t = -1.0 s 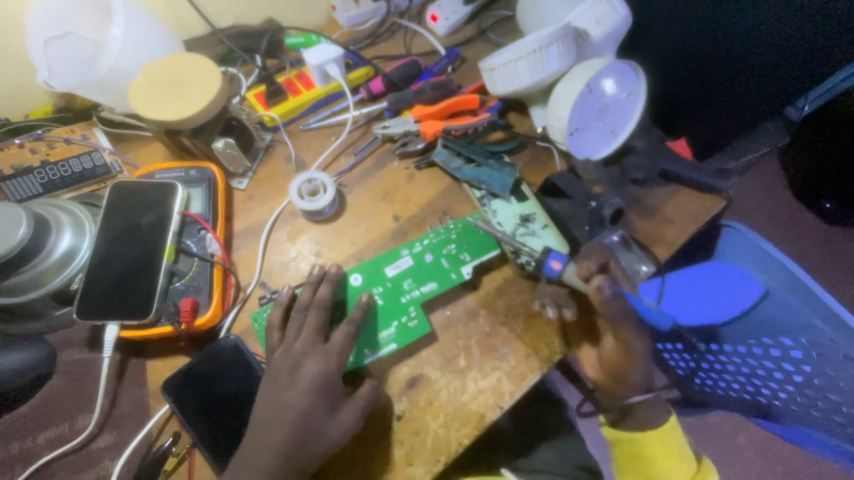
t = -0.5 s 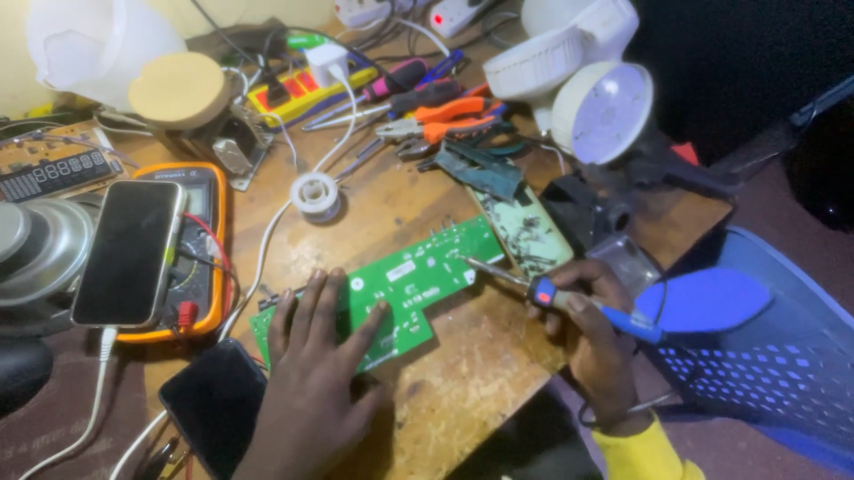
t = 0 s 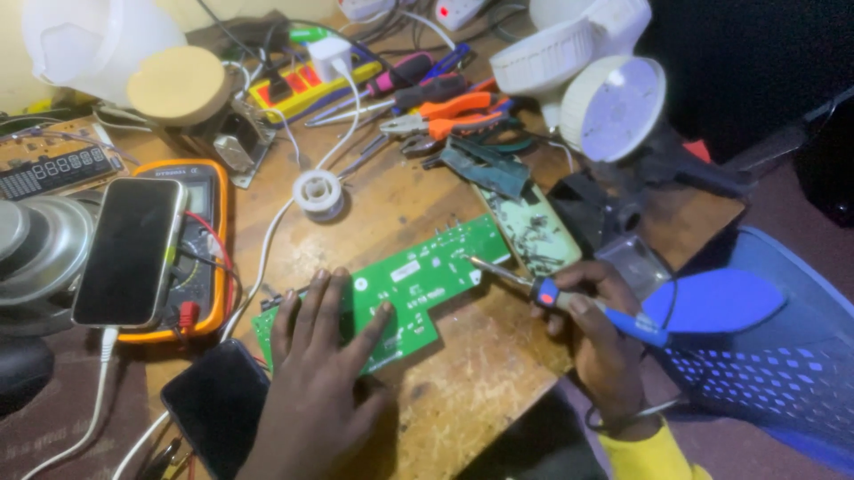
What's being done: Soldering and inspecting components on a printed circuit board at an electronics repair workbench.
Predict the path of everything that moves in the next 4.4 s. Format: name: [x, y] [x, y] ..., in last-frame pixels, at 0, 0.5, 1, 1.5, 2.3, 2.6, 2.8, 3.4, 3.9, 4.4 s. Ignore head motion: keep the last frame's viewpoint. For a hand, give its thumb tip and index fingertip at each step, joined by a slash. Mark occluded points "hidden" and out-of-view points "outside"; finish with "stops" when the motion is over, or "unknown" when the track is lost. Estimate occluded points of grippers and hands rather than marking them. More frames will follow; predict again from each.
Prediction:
blue soldering iron: [568, 303] [564, 303] [592, 286] [561, 278] [571, 284] [586, 282] [586, 285] [571, 287] stops
white solder wire spool: [319, 195] [319, 195] [325, 194] [462, 334] [452, 309] hidden hidden hidden hidden hidden
left hand: [383, 390]/[391, 302] [386, 388]/[391, 303] [328, 215]/[319, 165] [473, 342]/[472, 311] [467, 306]/[472, 303] [435, 282]/[434, 281] stops
right hand: [572, 297]/[562, 284] [567, 303]/[559, 290] [592, 280]/[585, 271] [553, 329]/[552, 280] [562, 306]/[554, 283] [604, 289]/[587, 274] [605, 288]/[583, 278] [586, 288]/[567, 277] [584, 293]/[565, 283] [576, 297]/[559, 290]

